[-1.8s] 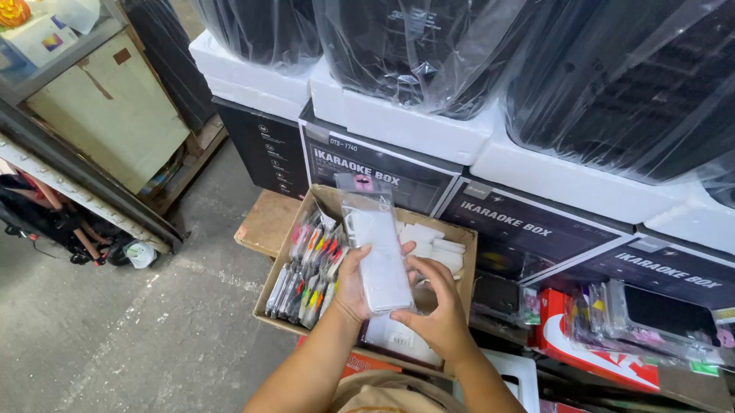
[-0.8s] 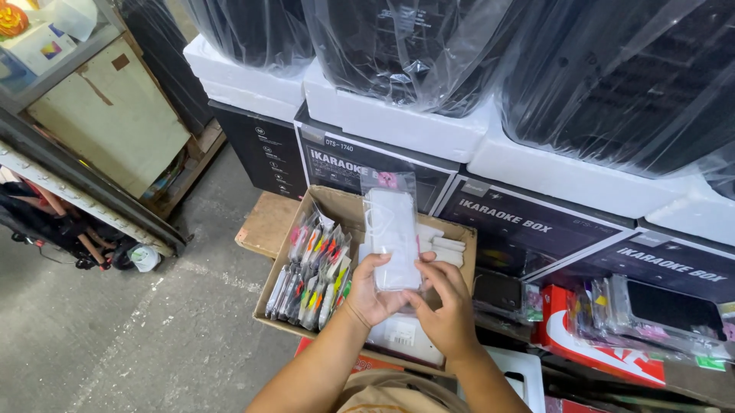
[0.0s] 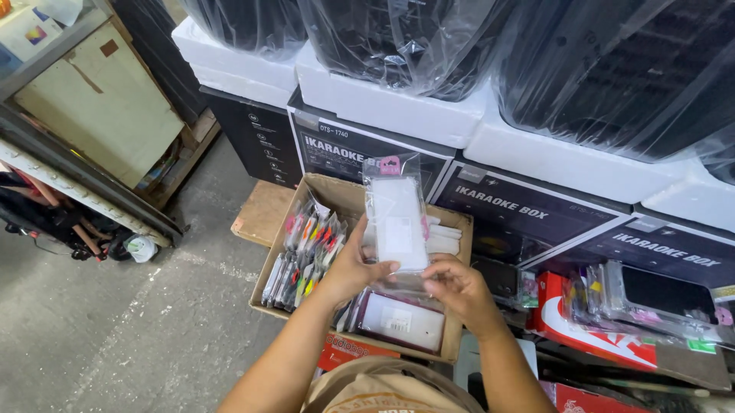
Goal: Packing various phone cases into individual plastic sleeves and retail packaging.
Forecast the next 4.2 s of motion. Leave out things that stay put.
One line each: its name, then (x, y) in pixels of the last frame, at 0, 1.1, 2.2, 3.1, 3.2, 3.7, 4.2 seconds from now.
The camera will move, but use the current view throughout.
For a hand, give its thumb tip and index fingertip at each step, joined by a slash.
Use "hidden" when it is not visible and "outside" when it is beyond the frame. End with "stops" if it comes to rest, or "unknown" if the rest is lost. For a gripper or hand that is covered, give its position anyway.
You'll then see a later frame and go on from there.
white phone case in clear sleeve: (397, 223) (395, 231) (402, 231) (423, 319) (420, 319) (432, 323) (417, 316)
left hand: (395, 266)/(365, 215) (392, 264)/(380, 279) (382, 286)/(400, 281) (375, 294)/(390, 288) (378, 294)/(392, 288) (423, 298)/(436, 292) (510, 307)/(511, 304)
right hand: (428, 289)/(425, 276) (431, 264)/(431, 265) (423, 284)/(409, 283) (460, 304)/(450, 297) (461, 307)/(452, 298) (464, 305)/(461, 291) (510, 316)/(514, 305)

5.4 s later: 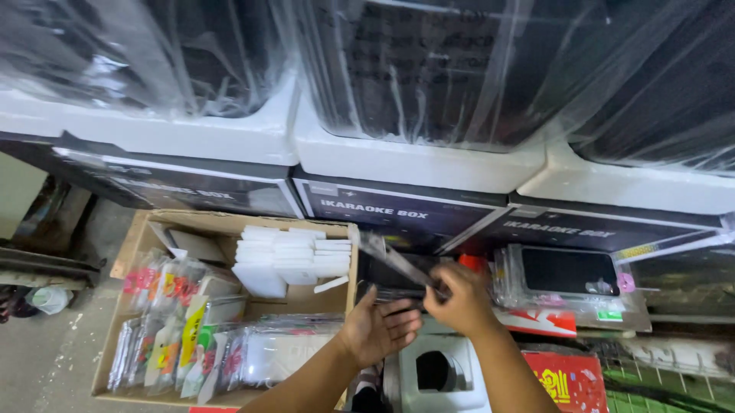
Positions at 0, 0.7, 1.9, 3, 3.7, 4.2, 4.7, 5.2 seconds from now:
gray-brown phone case: (404, 266) (250, 325) (219, 312) (243, 283) (264, 283) (253, 291) (238, 299) (260, 283)
clear sleeve with pink tab: (396, 262) (247, 303) (218, 296) (204, 287) (143, 276) (158, 276) (137, 278) (115, 273)
plain white foam insert: (331, 285) (324, 283) (249, 296) (276, 268) (293, 272) (283, 280) (270, 286) (290, 271)
left hand: (372, 286)/(409, 303) (202, 295)/(255, 279) (185, 295)/(241, 276) (205, 309)/(234, 277) (154, 279)/(178, 263) (181, 275)/(188, 254) (179, 271)/(188, 261) (176, 273)/(194, 252)
right hand: (429, 287)/(434, 276) (325, 277)/(313, 265) (222, 370)/(209, 356) (249, 339)/(259, 270) (263, 334)/(290, 269) (257, 342)/(281, 274) (251, 346)/(269, 276) (268, 335)/(287, 266)

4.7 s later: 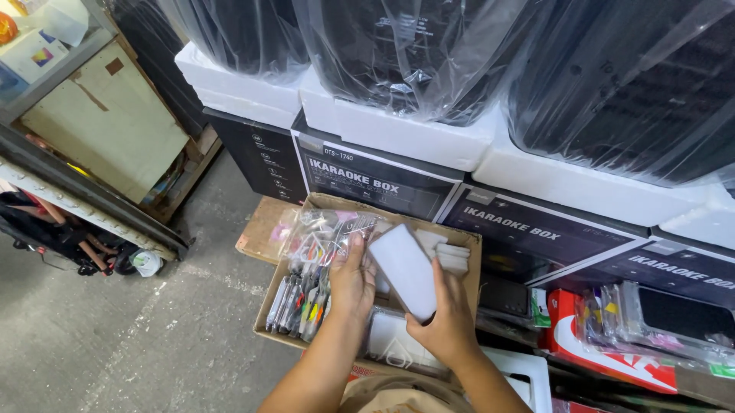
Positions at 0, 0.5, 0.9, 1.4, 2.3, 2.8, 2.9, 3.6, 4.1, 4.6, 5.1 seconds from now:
gray-brown phone case: (405, 272) (425, 263) (411, 276) (414, 273) (405, 273) (394, 278) (394, 277) (389, 247) (389, 241) (375, 235) (373, 234)
clear sleeve with pink tab: (325, 237) (317, 229) (341, 230) (351, 239) (371, 237) (376, 234) (378, 232) (386, 238) (386, 237) (375, 235) (373, 234)
plain white foam insert: (407, 272) (425, 263) (411, 276) (414, 273) (405, 273) (394, 278) (394, 277) (389, 247) (389, 241) (375, 235) (373, 234)
left hand: (357, 239)/(359, 233) (362, 239)/(368, 227) (373, 240)/(374, 223) (391, 253)/(388, 236) (408, 278)/(413, 260) (356, 248)/(400, 250) (359, 248)/(404, 253) (363, 247)/(406, 250) (377, 252)/(410, 255) (368, 251)/(396, 247) (378, 267)/(391, 248)
right hand: (409, 315)/(444, 256) (423, 309)/(459, 252) (421, 322)/(438, 257) (424, 319)/(440, 255) (413, 322)/(435, 248) (413, 331)/(408, 281) (410, 332)/(408, 284) (417, 302)/(433, 272) (414, 287)/(433, 270) (422, 296)/(429, 293) (415, 306)/(426, 268)

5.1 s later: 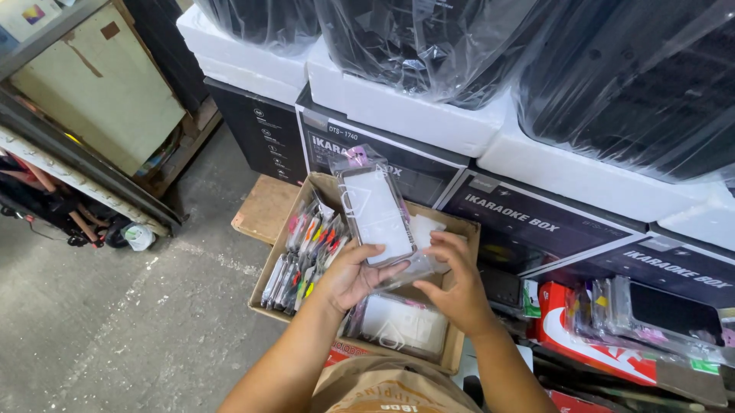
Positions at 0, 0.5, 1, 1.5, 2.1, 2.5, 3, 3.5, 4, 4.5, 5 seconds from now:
gray-brown phone case: (377, 215) (387, 222) (400, 222) (413, 217) (421, 230) (414, 229) (417, 230) (415, 244) (449, 299) (425, 321) (425, 322)
clear sleeve with pink tab: (377, 215) (386, 218) (400, 217) (413, 212) (422, 223) (414, 223) (419, 222) (415, 235) (449, 299) (425, 321) (423, 323)
plain white foam insert: (377, 215) (387, 222) (400, 222) (413, 218) (421, 230) (414, 229) (417, 230) (415, 244) (449, 299) (425, 321) (425, 322)
left hand: (380, 248)/(394, 230) (391, 269)/(391, 232) (389, 264)/(360, 212) (394, 280)/(387, 270) (396, 273)/(386, 273) (395, 260)/(384, 273) (394, 261)/(382, 274) (397, 286)/(411, 263) (408, 305)/(411, 291) (406, 304)/(412, 290) (471, 294)/(476, 280)
right hand: (416, 287)/(429, 250) (420, 271)/(422, 268) (418, 299)/(414, 266) (428, 280)/(432, 261) (443, 276)/(439, 276) (441, 263)/(435, 267) (436, 267)/(445, 263) (436, 280)/(424, 268) (477, 282)/(469, 273) (431, 280)/(429, 263) (504, 279)/(508, 269)

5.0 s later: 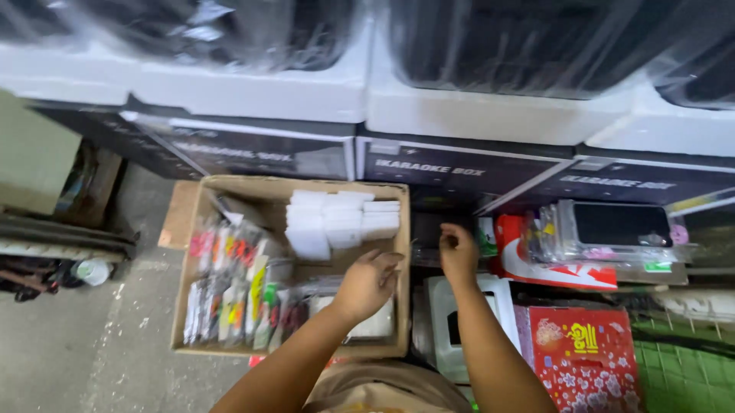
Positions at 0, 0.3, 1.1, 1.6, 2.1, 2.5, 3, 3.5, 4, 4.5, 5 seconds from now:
gray-brown phone case: (432, 234) (432, 234) (454, 223) (418, 260) (290, 288) (281, 297) (294, 296) (295, 302) (278, 294) (275, 296) (283, 295)
clear sleeve with green header: (459, 235) (459, 235) (468, 226) (427, 244) (284, 273) (277, 280) (289, 279) (287, 280) (271, 278) (267, 278) (282, 272)
white foam insert with barcode: hidden hidden hidden hidden (366, 222) (349, 235) (291, 282) (297, 277) (296, 269) (285, 296) (305, 315)
left hand: (396, 273)/(400, 256) (453, 276)/(453, 263) (412, 229)/(427, 234) (396, 221)/(437, 228) (248, 273)/(300, 258) (240, 281)/(292, 267) (251, 277)/(304, 268) (248, 279)/(299, 269) (236, 280)/(282, 263) (229, 279)/(278, 260) (253, 281)/(302, 268)
right hand: (442, 236)/(444, 224) (438, 250)/(438, 237) (463, 245)/(462, 235) (454, 276)/(446, 273) (355, 239)/(346, 230) (344, 243)/(343, 233) (338, 302)/(347, 299) (334, 302)/(349, 269) (341, 307)/(337, 271) (342, 320)/(326, 296) (322, 281)/(319, 250)

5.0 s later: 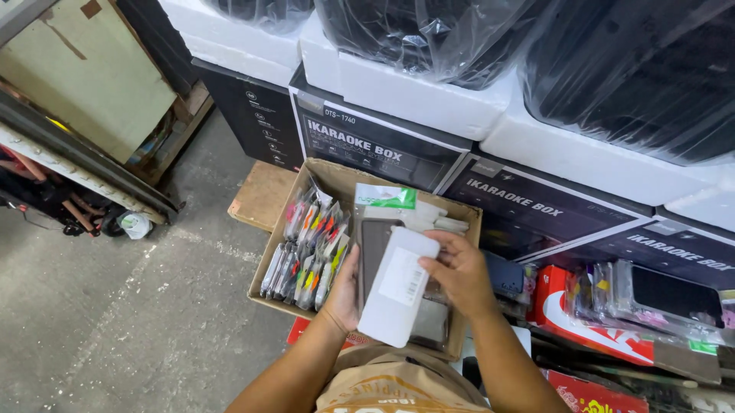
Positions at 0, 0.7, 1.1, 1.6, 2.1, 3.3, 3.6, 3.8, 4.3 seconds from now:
gray-brown phone case: (377, 266) (395, 282) (381, 257) (390, 252) (399, 262) (412, 245) stops
clear sleeve with green header: (380, 247) (399, 263) (381, 241) (390, 236) (401, 243) (307, 182) (315, 184) (319, 182) (352, 181)
white foam insert with barcode: (399, 287) (395, 282) (381, 256) (390, 251) (398, 262) (412, 245) stops
left hand: (356, 246)/(396, 248) (370, 253)/(412, 265) (349, 230)/(394, 233) (360, 230)/(400, 229) (372, 235)/(411, 237) (346, 196)/(343, 190) (347, 194)/(351, 187) (363, 205)/(359, 185) (375, 209)/(396, 199)
right hand: (424, 261)/(426, 234) (402, 254)/(415, 234) (388, 295)/(395, 260) (387, 285)/(398, 251) (388, 271)/(392, 230) (404, 284)/(423, 240) (404, 291)/(416, 246) (402, 287)/(417, 244) (405, 288)/(414, 240)

